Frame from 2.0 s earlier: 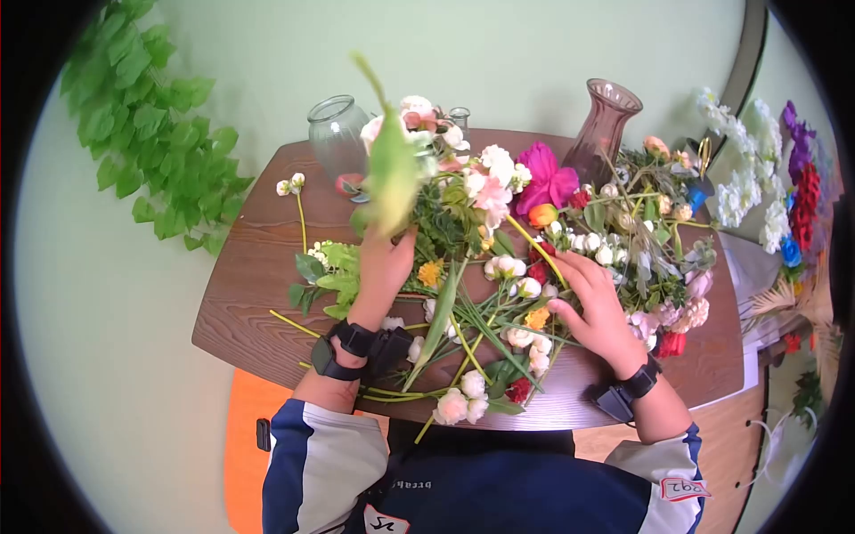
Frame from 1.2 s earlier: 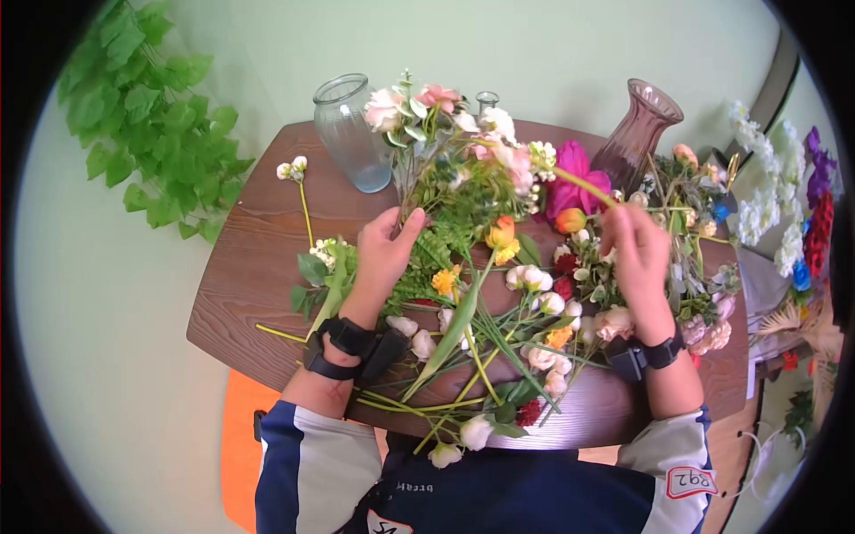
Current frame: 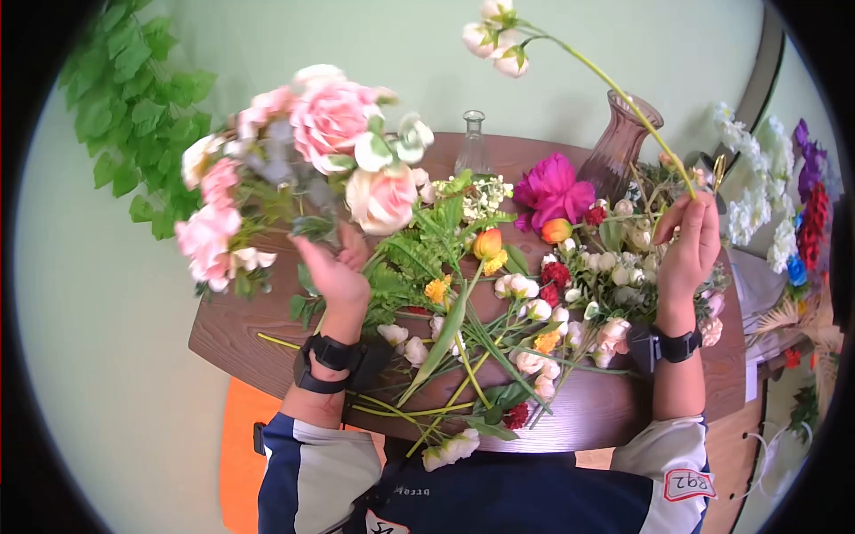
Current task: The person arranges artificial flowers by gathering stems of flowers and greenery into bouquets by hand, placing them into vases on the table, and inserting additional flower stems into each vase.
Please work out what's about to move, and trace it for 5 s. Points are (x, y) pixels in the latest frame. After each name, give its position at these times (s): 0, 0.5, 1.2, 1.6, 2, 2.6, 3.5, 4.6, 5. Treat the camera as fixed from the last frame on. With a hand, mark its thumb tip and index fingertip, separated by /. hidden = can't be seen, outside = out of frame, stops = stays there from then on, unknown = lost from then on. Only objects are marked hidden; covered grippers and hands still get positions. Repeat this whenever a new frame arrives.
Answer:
pink and white rose bouquet: (301, 174) (340, 155) (356, 216) (269, 257) (307, 180) (379, 165) (459, 217) (510, 211) (513, 226)
cream ranunculus stem: (588, 67) (511, 120) (386, 264) (317, 239) (347, 161) (433, 167) hidden hidden hidden
cream ranunculus stem: (494, 334) (494, 334) (494, 334) (496, 329) (513, 304) (509, 300) (488, 372) stops
white berry sprig: (477, 200) (477, 200) (477, 200) (477, 200) (477, 200) (477, 200) (680, 248) (631, 268) (579, 202)
left hand: (292, 228)/(345, 239) (380, 263)/(399, 247) (457, 299)/(451, 304) (335, 220)/(366, 247) (368, 221)/(378, 256) (422, 241)/(434, 261) (454, 303)/(460, 298) (490, 325)/(484, 291) (506, 344)/(493, 299)
right hand: (700, 201)/(678, 204) (576, 281)/(562, 271) (479, 340)/(496, 336) (518, 308)/(517, 294) (537, 285)/(532, 269) (529, 292)/(519, 274) (565, 270)/(551, 271) (503, 330)/(497, 347) (495, 324)/(506, 335)

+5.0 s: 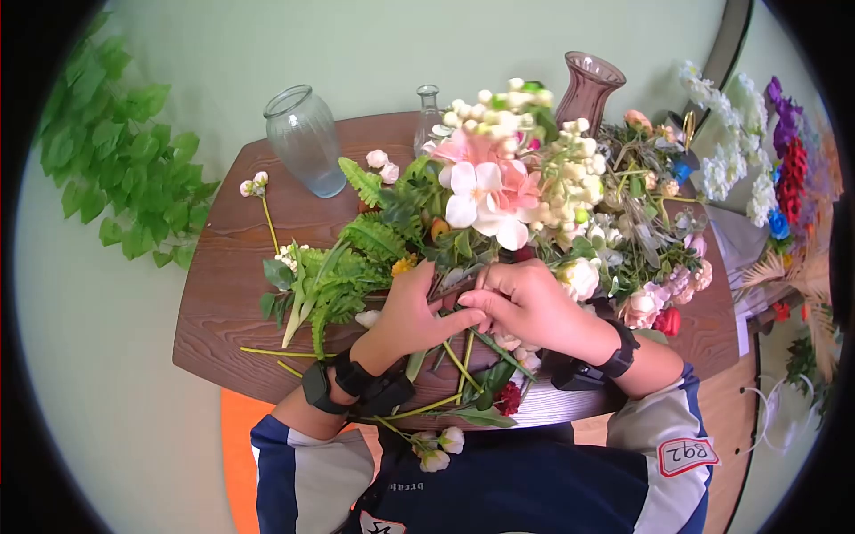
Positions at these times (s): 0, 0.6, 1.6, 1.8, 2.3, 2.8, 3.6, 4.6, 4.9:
pink and white rose bouquet: (474, 194) (474, 205) (322, 156) (366, 168) (298, 152) (444, 148) (368, 178) (273, 200) (279, 187)
cream ranunculus stem: (468, 350) (468, 350) (468, 350) (468, 350) (485, 279) (489, 281) (529, 284) (315, 303) (292, 287)
white berry sprig: (541, 160) (502, 173) (279, 152) (304, 156) (231, 167) (513, 155) (366, 149) (210, 263) (201, 249)
left hand: (481, 318)/(463, 273) (454, 306)/(452, 262) (374, 240)/(392, 249) (389, 258)/(409, 265) (302, 253)/(359, 232) (409, 243)/(411, 220) (411, 244)/(428, 261) (339, 239)/(350, 262) (364, 237)/(352, 262)
right hand: (466, 298)/(479, 308) (448, 315)/(462, 308) (439, 338)/(447, 320) (436, 348)/(449, 333) (486, 264)/(508, 264) (489, 255)/(486, 264) (487, 292)/(476, 286) (506, 234)/(517, 233) (557, 205)/(571, 176)

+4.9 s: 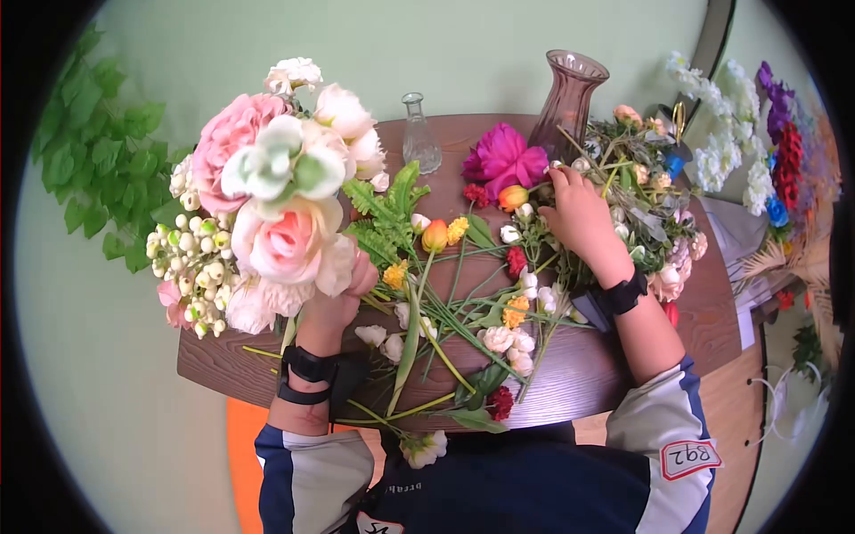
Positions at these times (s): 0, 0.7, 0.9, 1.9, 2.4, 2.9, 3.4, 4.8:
pink and white rose bouquet: (267, 200) (314, 211) (325, 213) (376, 254) (393, 264) (399, 286) (421, 306) (257, 226)
cream ranunculus stem: (281, 294) (336, 303) (356, 295) hidden hidden hidden hidden (273, 267)
white berry sprig: (198, 260) (260, 239) (268, 250) (401, 293) (445, 315) (487, 342) (510, 370) (190, 281)
orange tulip: (513, 198) (495, 264) (467, 268) (825, 296) (761, 319) (633, 284) (573, 325) (243, 180)
left hand: (348, 245)/(339, 269) (352, 266)/(362, 267) (359, 263)/(361, 265) (333, 336)/(335, 323) (368, 334)/(371, 314) (391, 293)/(396, 270) (374, 287)/(380, 270) (337, 260)/(344, 253)
right hand: (545, 205)/(557, 175) (516, 217)/(495, 180) (509, 235)/(487, 210) (807, 252)/(806, 217) (623, 293)/(610, 290) (511, 295)/(500, 287) (487, 319)/(476, 304) (636, 173)/(634, 154)

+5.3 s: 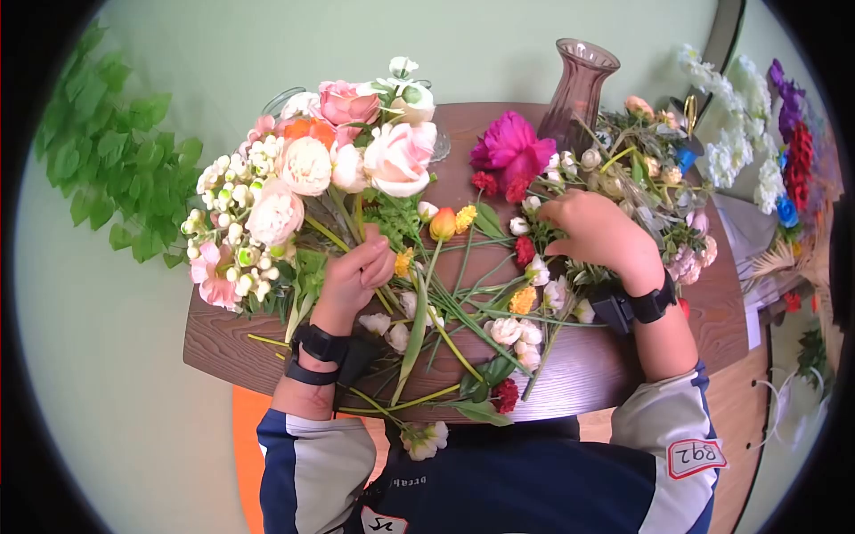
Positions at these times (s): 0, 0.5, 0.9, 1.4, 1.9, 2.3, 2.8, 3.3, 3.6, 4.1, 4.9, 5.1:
pink and white rose bouquet: (307, 180) (308, 215) (349, 243) (288, 200) (309, 194) (301, 196) (299, 204) (317, 193) (278, 190) (340, 198) (260, 170) (269, 184)
cream ranunculus stem: (305, 200) (326, 274) (435, 308) (337, 172) (383, 150) (363, 136) (369, 139) (399, 137) hidden hidden hidden hidden
white berry sprig: (234, 214) (233, 249) (323, 289) (249, 209) (288, 183) (279, 186) (285, 187) (309, 175) (271, 161) (374, 184) (166, 164) (185, 157)
orange tulip: (307, 133) (303, 172) (390, 209) (289, 135) (330, 124) (300, 127) (308, 129) (335, 120) (340, 116) (351, 107) hidden hidden
mauve and peach flower bunch: (661, 240) (661, 240) (661, 240) (626, 254) (615, 36) (471, 166) (474, 171) (530, 42) (626, 232) (488, 240) (252, 137) (285, 170)
left hand: (379, 238)/(365, 258) (372, 248)/(367, 230) (362, 245)/(360, 240) (362, 218)/(358, 243) (360, 221)/(365, 236) (352, 220)/(354, 242) (361, 215)/(357, 240) (348, 229)/(353, 247) (352, 220)/(367, 230) (326, 306)/(344, 282) (331, 246)/(341, 227) (354, 234)/(343, 213)
right hand: (559, 252)/(550, 221) (539, 233)/(551, 217) (613, 188)/(619, 156) (584, 153)/(581, 143) (521, 262)/(514, 269) (498, 269)/(466, 255) (504, 258)/(518, 245) (527, 210)/(520, 208) (527, 276)/(512, 254) (450, 312)/(436, 288) (350, 262)/(371, 268) (358, 268)/(378, 269)

